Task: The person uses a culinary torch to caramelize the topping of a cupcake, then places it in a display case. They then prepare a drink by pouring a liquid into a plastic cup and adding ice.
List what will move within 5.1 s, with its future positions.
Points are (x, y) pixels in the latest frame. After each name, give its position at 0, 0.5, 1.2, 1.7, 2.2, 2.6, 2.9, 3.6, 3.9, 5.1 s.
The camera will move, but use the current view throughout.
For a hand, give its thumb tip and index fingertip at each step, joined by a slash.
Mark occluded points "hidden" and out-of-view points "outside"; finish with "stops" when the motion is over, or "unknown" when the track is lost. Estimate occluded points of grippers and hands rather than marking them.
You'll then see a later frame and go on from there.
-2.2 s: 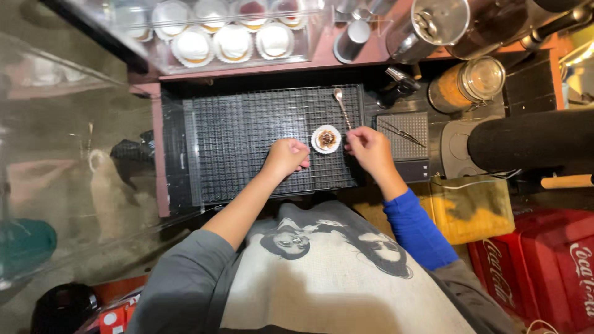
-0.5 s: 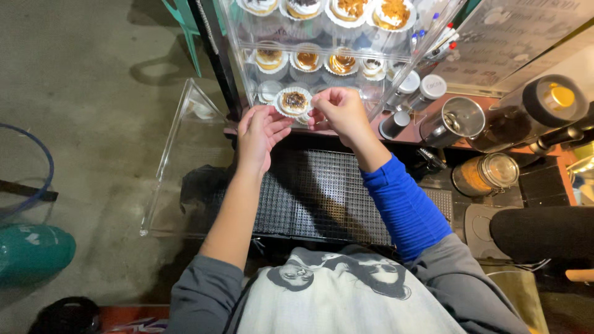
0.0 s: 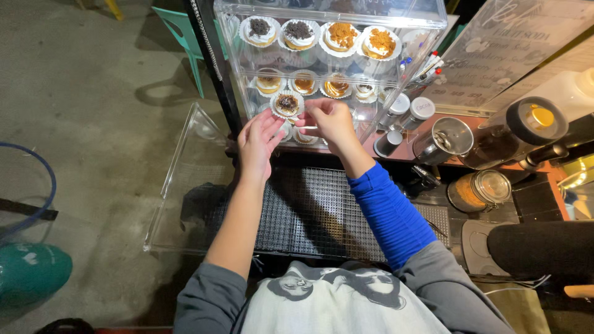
clear acrylic display case door: (197, 186) (197, 186) (197, 186) (211, 195) (299, 181) (320, 122) (315, 113) (315, 107) (317, 104) (316, 79)
left hand: (259, 115)/(269, 108) (255, 115)/(264, 106) (214, 267)/(213, 250) (201, 247)/(200, 237) (211, 209)/(201, 189) (254, 139)/(253, 131) (254, 128)/(248, 119) (256, 120)/(249, 113) (255, 118)/(250, 111) (254, 110)/(245, 110)
right hand: (309, 105)/(304, 105) (312, 109)/(306, 100) (290, 152)/(282, 155) (253, 179)/(251, 163) (341, 183)/(342, 173) (367, 148)/(376, 145) (363, 139)/(374, 136) (364, 133)/(376, 130) (364, 131)/(375, 129) (361, 119)/(380, 125)

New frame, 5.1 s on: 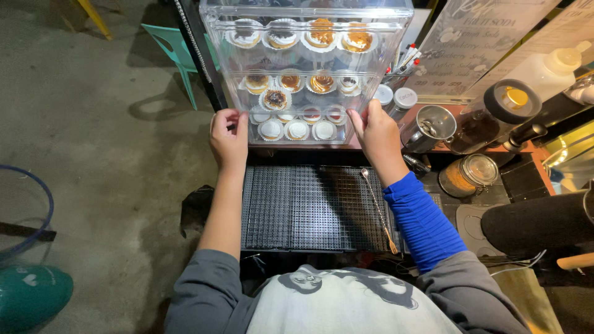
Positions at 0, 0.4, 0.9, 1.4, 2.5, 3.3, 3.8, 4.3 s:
clear acrylic display case door: (302, 74) (302, 76) (302, 77) (274, 91) stops
dark metal tweezers: (424, 210) (424, 210) (424, 210) (424, 210) (424, 210) (424, 210) (410, 204) (400, 210)
left hand: (246, 111)/(237, 112) (247, 108)/(236, 110) (247, 111)/(237, 112) (256, 106)/(230, 89) (339, 77)/(302, 29) unknown
right hand: (349, 113)/(368, 117) (348, 111)/(369, 117) (347, 113)/(368, 119) (352, 108)/(376, 100) (363, 154)/(373, 136) (422, 216)/(423, 205) (425, 215)/(425, 217) (412, 220)/(415, 214)

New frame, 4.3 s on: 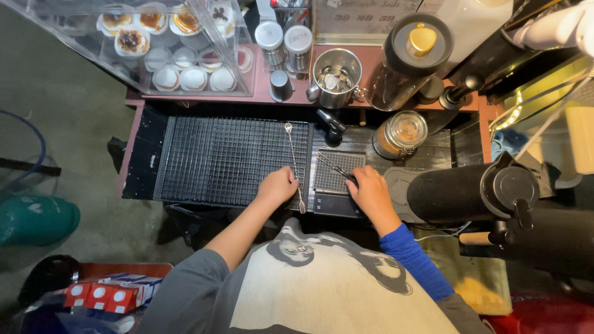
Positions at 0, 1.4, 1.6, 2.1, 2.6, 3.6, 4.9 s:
black culinary torch: (331, 128) (331, 128) (331, 128) (331, 128) (331, 128) (331, 128) (354, 10)
left hand: (300, 179)/(291, 180) (268, 182)/(272, 181) (289, 168)/(296, 177) (298, 168)/(288, 170) (268, 181)/(265, 190) (290, 159)/(294, 169) (298, 142)/(283, 112)
right hand: (347, 181)/(352, 174) (428, 178)/(429, 173) (551, 60)/(558, 54) (514, 16)/(531, 8) (468, 106)/(479, 82) outside (368, 14)/(377, 1)

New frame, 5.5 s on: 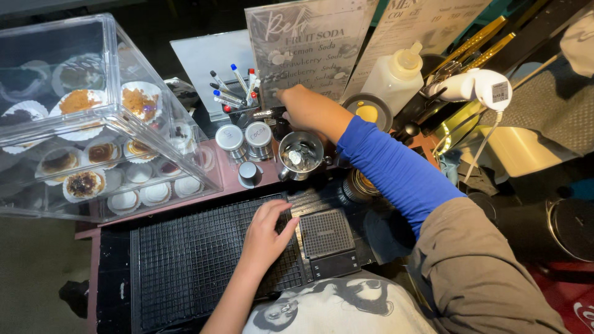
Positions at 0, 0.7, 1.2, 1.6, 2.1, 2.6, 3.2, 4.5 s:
red Coca-Cola cooler lid: (571, 302) (571, 302) (571, 302) (571, 302) (571, 302) (571, 302) (571, 302) outside
left hand: (296, 220)/(287, 204) (328, 202)/(315, 165) (326, 191)/(313, 156) (340, 211)/(335, 175) (344, 254)/(343, 209) (374, 326)/(366, 266) outside/(403, 303) (553, 321)/(541, 302)
right hand: (286, 116)/(283, 100) (342, 144)/(345, 108) (332, 140)/(343, 93) (333, 205)/(361, 164) (343, 276)/(375, 229) outside/(418, 279) outside/(454, 315) outside

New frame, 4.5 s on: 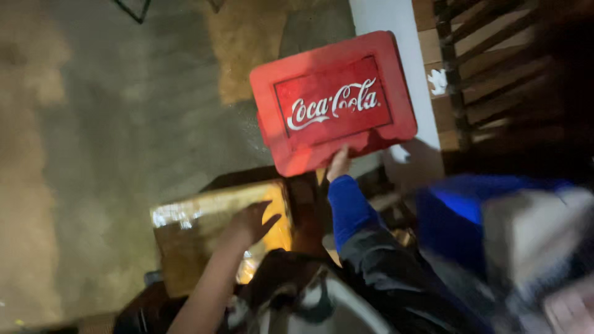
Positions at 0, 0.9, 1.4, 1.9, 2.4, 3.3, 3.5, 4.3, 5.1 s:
red Coca-Cola cooler lid: (333, 103) (291, 63) (312, 66) (331, 69) (347, 72) (342, 112) (333, 106) stops
translucent plastic squeeze bottle: hidden (365, 118) (365, 118) (355, 119) (340, 141) (289, 218) (253, 277) outside outside
left hand: (283, 215)/(271, 197) (292, 64)/(272, 11) unknown
right hand: (352, 127)/(341, 133) (361, 82)/(344, 82) (366, 98)/(367, 104) (357, 105)/(372, 106) (291, 157)/(305, 133) (260, 234)/(258, 204) (256, 278)/(252, 250) outside outside

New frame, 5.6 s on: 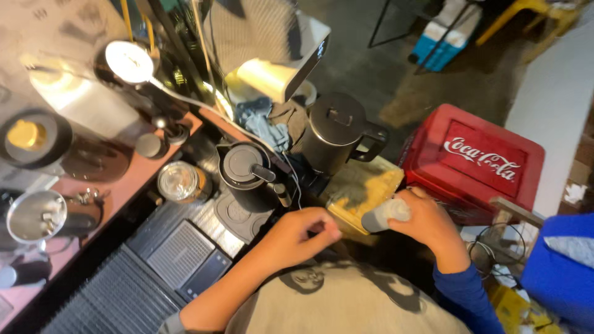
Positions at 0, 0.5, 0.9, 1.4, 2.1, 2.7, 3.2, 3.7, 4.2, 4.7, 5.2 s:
translucent plastic squeeze bottle: (386, 215) (342, 192) (327, 208) (319, 225) (301, 217) (329, 245) (381, 196) (383, 192) (340, 210) (333, 202) (346, 194)
dark gray cloth: (290, 119) (290, 119) (290, 119) (302, 92) (432, 182) (358, 206) (434, 228) (391, 211) (383, 194) (395, 201) (380, 205)
left hand: (337, 235)/(332, 227) (352, 212)/(336, 178) (343, 217)/(317, 193) (338, 234)/(312, 213) (288, 218)/(262, 190) (360, 252)/(307, 229) (383, 190)/(359, 156) (399, 199)/(370, 173) (347, 199)/(316, 184) (319, 196)/(295, 169) (373, 223)/(316, 182)
right hand: (390, 222)/(393, 199) (395, 174)/(375, 147) (304, 96)/(299, 94) (300, 81)/(295, 79) (438, 136)/(437, 145) (328, 238)/(337, 218) (385, 206)/(363, 191) (374, 209)/(357, 212) (378, 188)/(358, 186) (391, 197)/(370, 156) (369, 201)/(345, 168)

